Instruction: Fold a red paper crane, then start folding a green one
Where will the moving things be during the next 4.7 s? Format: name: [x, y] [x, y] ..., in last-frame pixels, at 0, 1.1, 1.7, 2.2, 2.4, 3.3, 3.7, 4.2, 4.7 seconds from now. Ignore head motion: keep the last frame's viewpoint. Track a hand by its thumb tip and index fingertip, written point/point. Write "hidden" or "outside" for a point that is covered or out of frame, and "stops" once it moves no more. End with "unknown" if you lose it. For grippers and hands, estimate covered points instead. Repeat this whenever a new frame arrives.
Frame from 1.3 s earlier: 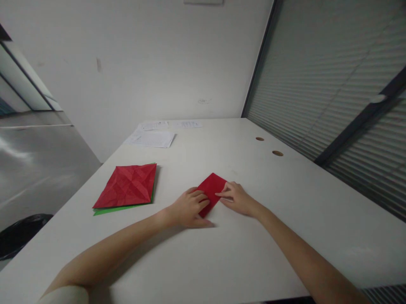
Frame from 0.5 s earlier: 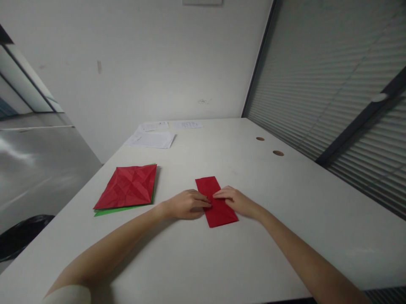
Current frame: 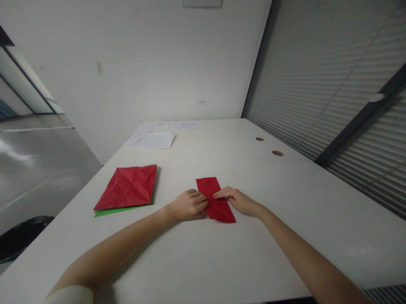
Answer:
left hand: [207, 211]/[206, 207] [222, 244]/[220, 214] [219, 236]/[217, 213] [219, 236]/[212, 217] [220, 236]/[212, 215] [219, 236]/[213, 215] [219, 237]/[214, 217] [219, 236]/[219, 214] [219, 237]/[219, 214]
right hand: [229, 198]/[213, 199] [209, 185]/[210, 187] [202, 188]/[208, 186] stops

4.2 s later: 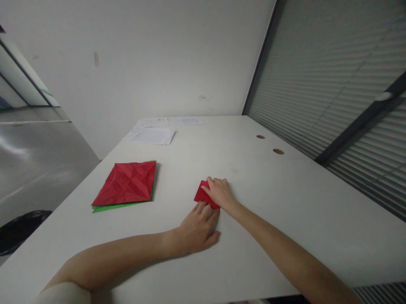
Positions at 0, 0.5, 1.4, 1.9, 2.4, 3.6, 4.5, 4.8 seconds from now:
right hand: [203, 186]/[208, 183] [203, 186]/[208, 183] [205, 182]/[210, 182] [203, 180]/[210, 183] [203, 181]/[210, 183] [215, 168]/[217, 172] [207, 173]/[214, 172] [207, 174]/[214, 173]

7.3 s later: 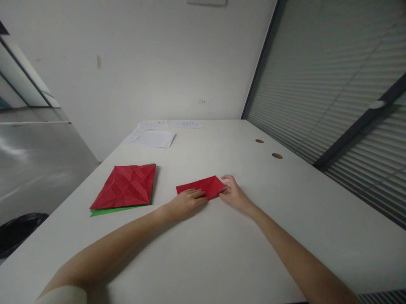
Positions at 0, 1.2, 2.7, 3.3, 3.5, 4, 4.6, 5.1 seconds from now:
left hand: [197, 203]/[210, 200] [204, 224]/[214, 210] [204, 225]/[213, 210] [202, 208]/[212, 199] [205, 210]/[215, 204] [208, 218]/[216, 207] stops
right hand: [218, 194]/[216, 180] [217, 187]/[217, 186] [212, 187]/[216, 187] stops

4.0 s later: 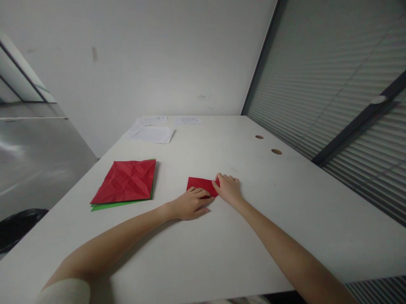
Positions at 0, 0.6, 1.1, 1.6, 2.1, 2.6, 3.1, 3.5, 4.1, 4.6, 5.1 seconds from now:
left hand: [209, 211]/[216, 201] [208, 211]/[217, 201] [208, 212]/[216, 201] [208, 212]/[214, 199] [206, 195]/[203, 192] [198, 177]/[187, 162] [205, 201]/[212, 191] [202, 196]/[205, 187] [207, 221]/[213, 202] [206, 212]/[210, 203] [202, 193]/[201, 193]
right hand: [214, 181]/[217, 182] [213, 181]/[217, 182] [213, 182]/[217, 181] [212, 181]/[217, 182] [220, 175]/[218, 176] [214, 181]/[211, 175] [214, 183]/[211, 179] [214, 204]/[205, 195] [219, 183]/[219, 185] [219, 184]/[217, 181] [217, 186]/[215, 185]

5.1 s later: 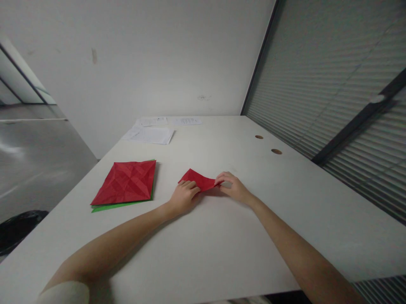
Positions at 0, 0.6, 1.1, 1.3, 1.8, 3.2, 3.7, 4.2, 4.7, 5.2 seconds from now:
folded red paper: [200, 182] [203, 202] [207, 198] [208, 206] [211, 188] [204, 185] stops
left hand: [202, 194]/[201, 194] [205, 188]/[208, 185] [203, 187]/[207, 183] [205, 192]/[208, 189] [201, 184]/[198, 179] [204, 204]/[207, 194] [206, 213]/[212, 203] [206, 214]/[211, 206] [206, 214]/[212, 208] [207, 207]/[215, 199]
right hand: [217, 186]/[215, 186] [219, 186]/[213, 180] [221, 181]/[218, 183] [217, 184]/[217, 189] [214, 187]/[211, 173] [222, 196]/[213, 192] [217, 182]/[216, 181] [213, 181]/[215, 182] stops

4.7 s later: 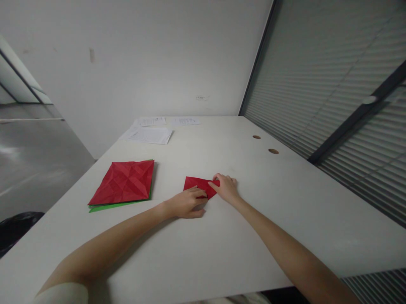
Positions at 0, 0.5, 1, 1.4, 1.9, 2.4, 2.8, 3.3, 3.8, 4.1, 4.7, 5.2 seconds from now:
left hand: [204, 213]/[210, 206] [205, 205]/[213, 197] [205, 208]/[213, 200] [204, 202]/[212, 193] [206, 206]/[213, 201] [205, 209]/[214, 200] [198, 201]/[212, 193] [201, 209]/[214, 198] stops
right hand: [210, 181]/[214, 181] [209, 181]/[214, 182] [210, 181]/[214, 182] [209, 180]/[214, 182] [209, 180]/[214, 182] [209, 180]/[214, 181] [209, 180]/[214, 182] [209, 181]/[214, 182] [209, 180]/[214, 181] [210, 180]/[216, 178] [224, 176]/[232, 172] [232, 180]/[236, 173]

